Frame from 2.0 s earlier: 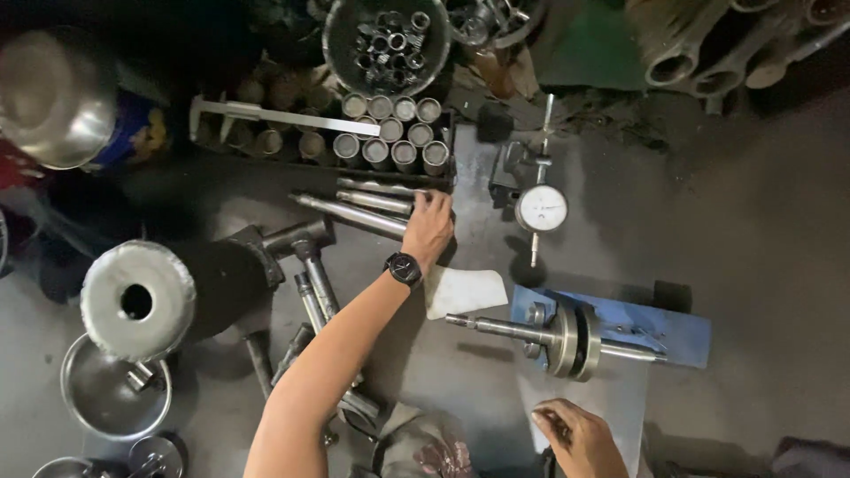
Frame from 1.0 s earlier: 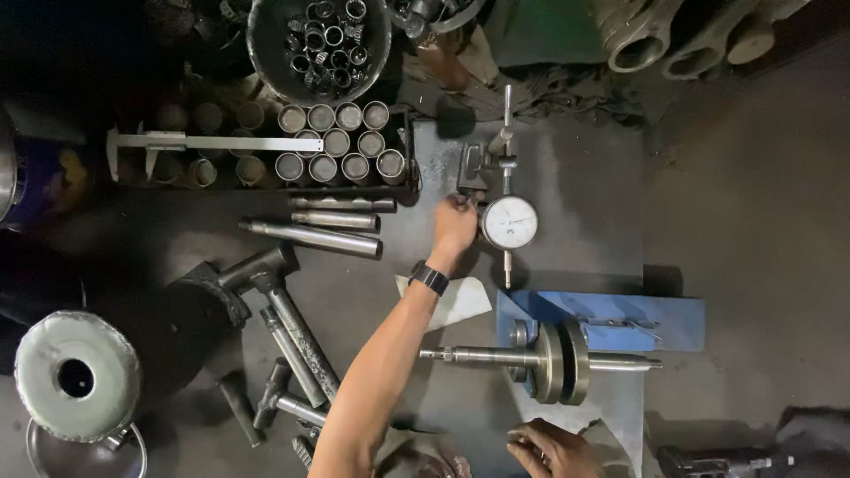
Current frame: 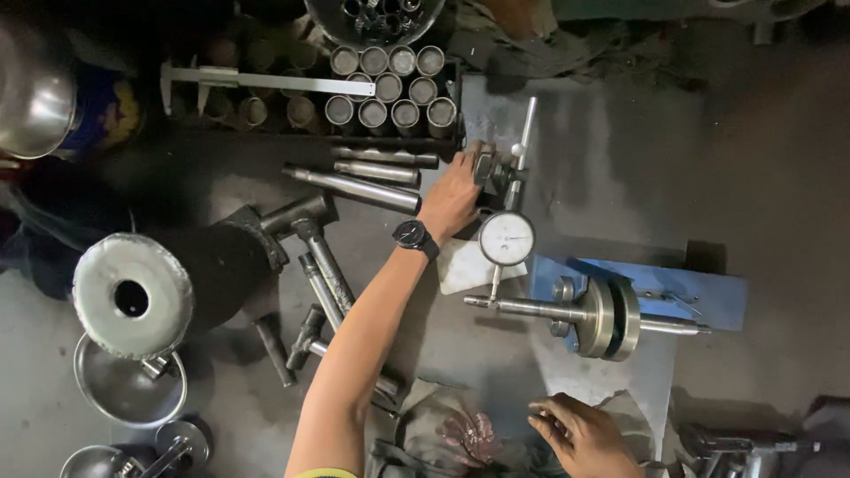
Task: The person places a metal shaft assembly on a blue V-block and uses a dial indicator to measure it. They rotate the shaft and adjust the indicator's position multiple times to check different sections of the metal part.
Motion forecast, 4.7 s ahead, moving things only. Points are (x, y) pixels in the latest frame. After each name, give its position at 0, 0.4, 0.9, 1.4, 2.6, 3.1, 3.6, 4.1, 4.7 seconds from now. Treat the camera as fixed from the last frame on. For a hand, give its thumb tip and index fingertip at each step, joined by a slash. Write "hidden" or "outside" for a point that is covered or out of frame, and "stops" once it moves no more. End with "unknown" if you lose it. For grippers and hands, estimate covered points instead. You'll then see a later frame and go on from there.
dial indicator on magnetic stand: (506, 215) (488, 210) (462, 203) (483, 213) (480, 207) (480, 207) (480, 207) (479, 208) (491, 204)
white plastic sheet: (475, 266) (475, 266) (475, 266) (475, 266) (499, 264) (470, 243) stops
left hand: (471, 210)/(485, 153) (454, 202)/(470, 148) (448, 218)/(434, 186) (460, 197)/(479, 201) (465, 256)/(461, 238) (462, 283)/(470, 241) (492, 310)/(489, 279) (474, 202)/(447, 150) (459, 191)/(468, 190)
right hand: (535, 422)/(535, 405) (538, 426)/(537, 410) (513, 422)/(516, 406) (538, 431)/(533, 414) (583, 388)/(581, 383) (677, 307)/(652, 305) (666, 311)/(656, 316) (661, 336)/(672, 306) (724, 304)/(685, 293)

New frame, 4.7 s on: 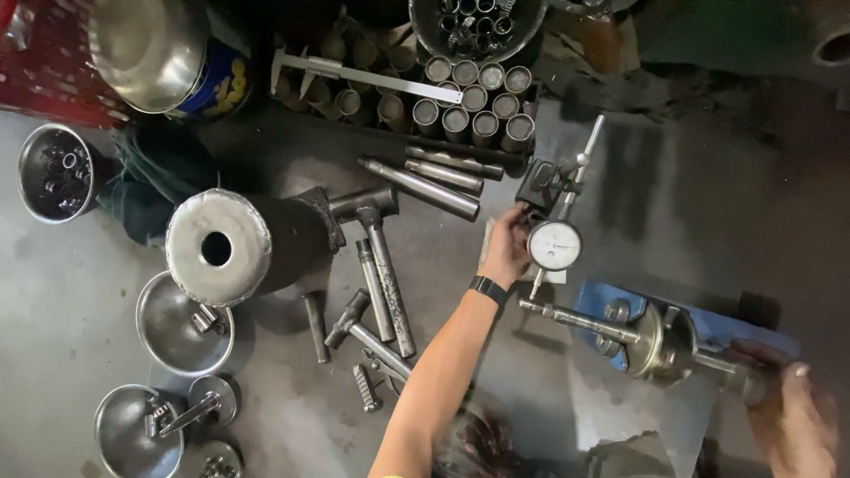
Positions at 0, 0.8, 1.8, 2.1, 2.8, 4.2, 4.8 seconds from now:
steel crankshaft with connecting rod: (661, 344) (661, 344) (659, 341) (666, 348) (670, 354) (645, 334) (669, 359)
blue V-block stand: (688, 332) (688, 332) (688, 332) (688, 332) (688, 332) (672, 321) (696, 346)
left hand: (522, 207)/(532, 207) (525, 222)/(532, 178) (536, 225)/(520, 176) (540, 220)/(523, 177) (517, 215)/(528, 177) (605, 351)/(627, 272) (641, 365)/(666, 321)
right hand: (797, 362)/(749, 345) (788, 373)/(754, 367) (796, 372)/(760, 362) (802, 378)/(757, 367) (825, 381)/(772, 367) (746, 373)/(769, 318) (764, 396)/(790, 345)

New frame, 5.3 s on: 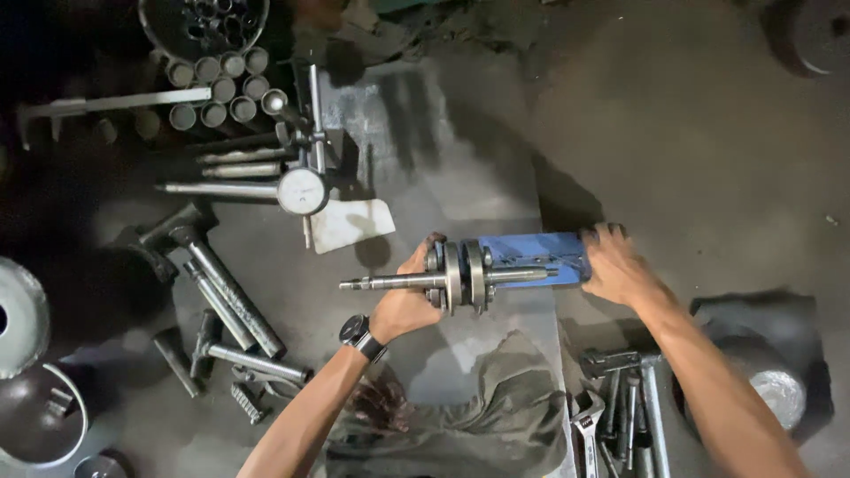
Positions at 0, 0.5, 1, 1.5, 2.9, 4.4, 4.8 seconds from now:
dial indicator on magnetic stand: (304, 170) (304, 170) (304, 170) (304, 170) (341, 206) (364, 224) (359, 227)
steel crankshaft with connecting rod: (464, 278) (475, 291) (475, 291) (475, 291) (475, 291) (477, 297) (494, 302)
blue V-block stand: (513, 262) (530, 275) stops
white plastic sheet: (351, 224) (355, 235) (324, 250) (375, 266) (358, 269) stops
left hand: (451, 299)/(441, 238) (387, 258)/(386, 213) (370, 274)/(390, 246) (402, 290)/(417, 248) (356, 198)/(356, 160) (363, 216)/(353, 171) (365, 217)/(355, 172)
right hand: (588, 287)/(591, 238) (497, 360)/(500, 332) (420, 409)/(419, 381) (416, 411)/(415, 383) (410, 410)/(407, 388) (554, 281)/(541, 283) (567, 284)/(558, 298)

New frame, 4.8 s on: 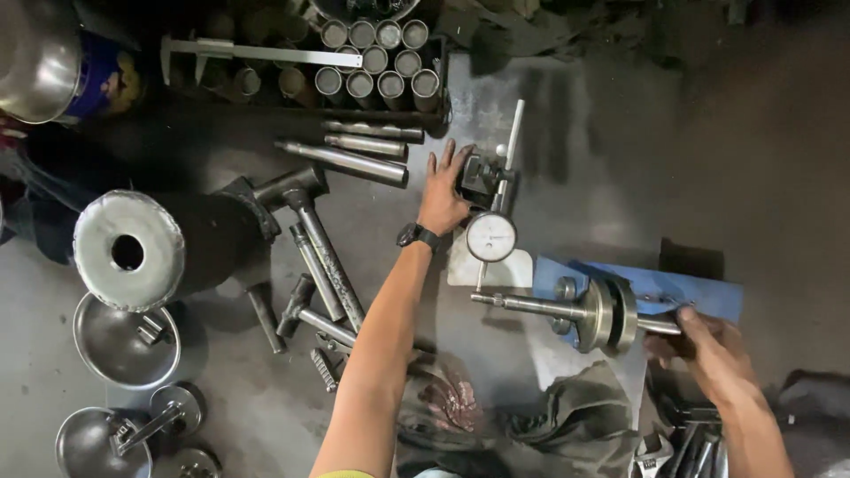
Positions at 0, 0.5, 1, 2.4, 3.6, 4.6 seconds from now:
dial indicator on magnetic stand: (491, 214) (490, 212) (492, 211) (517, 221) stops
left hand: (467, 196)/(471, 147) (469, 200)/(469, 147) (470, 200)/(468, 147) (468, 218)/(464, 164) (567, 332)/(548, 285) (550, 320)/(541, 287)
right hand: (685, 309)/(666, 319) (682, 314)/(675, 318) (673, 339)/(674, 314) (685, 336)/(687, 316) (676, 309)/(665, 307) (685, 309)/(668, 295)

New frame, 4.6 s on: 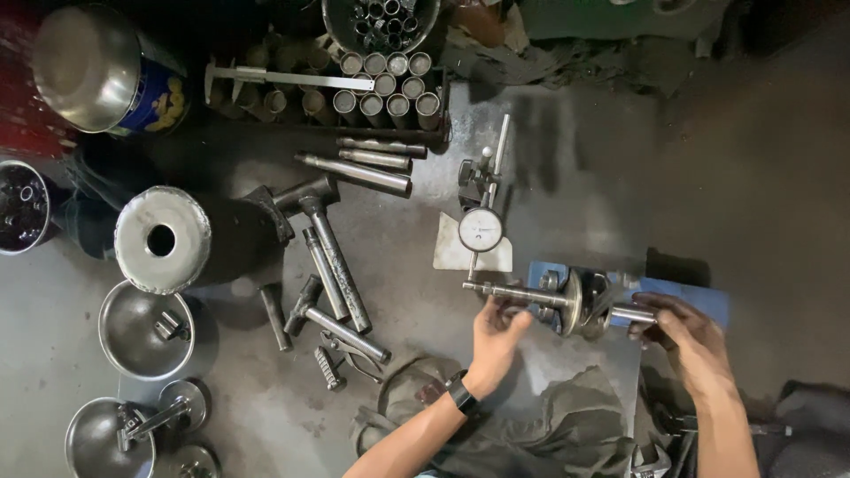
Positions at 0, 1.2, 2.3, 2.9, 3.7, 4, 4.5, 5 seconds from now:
steel crankshaft with connecting rod: (587, 304) (747, 312) outside (616, 310) (590, 306) (580, 302) (575, 303) (586, 309)
left hand: (529, 316)/(523, 289) (816, 262)/(800, 253) (756, 413)/(748, 382) (545, 305)/(548, 285) (533, 306)/(536, 291) (533, 313)/(529, 288) (544, 323)/(536, 292) (560, 332)/(543, 284)
right hand: (656, 310)/(642, 300) (692, 354)/(742, 302) outside (684, 344)/(689, 312) (639, 326)/(642, 304) (661, 333)/(672, 280) (667, 297)/(640, 318) (649, 318)/(644, 315)

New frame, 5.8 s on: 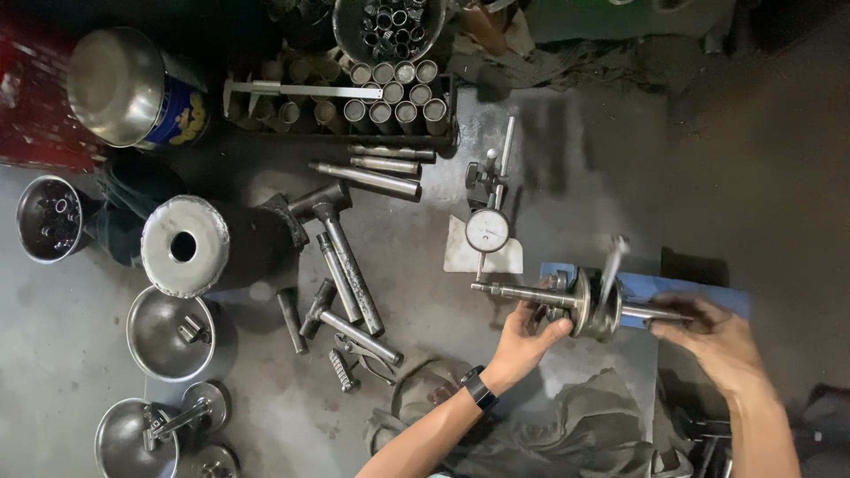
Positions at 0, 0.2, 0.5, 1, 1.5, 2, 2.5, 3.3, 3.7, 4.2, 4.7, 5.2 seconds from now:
steel crankshaft with connecting rod: (596, 305) (597, 302) (597, 305) (599, 304) (600, 303) (642, 309) (699, 308) (666, 309) (609, 306) (602, 308) (612, 323) (615, 324)
left hand: (567, 325)/(550, 280) (567, 326)/(550, 280) (566, 327)/(551, 282) (567, 327)/(552, 282) (565, 330)/(550, 283) (570, 336)/(546, 282) (567, 340)/(554, 292) (563, 341)/(546, 292) (519, 319)/(516, 296) (476, 211)/(478, 168) (482, 208)/(478, 170) (487, 211)/(478, 169)
right hand: (658, 327)/(662, 305) (670, 308)/(658, 316) (683, 294)/(660, 314) (658, 331)/(664, 311) (665, 323)/(663, 317) (710, 322)/(703, 326) (755, 321)/(745, 318) (727, 328)/(726, 329) (706, 309)/(685, 297) (737, 306)/(685, 301) (707, 318)/(688, 328) (685, 339)/(681, 329)

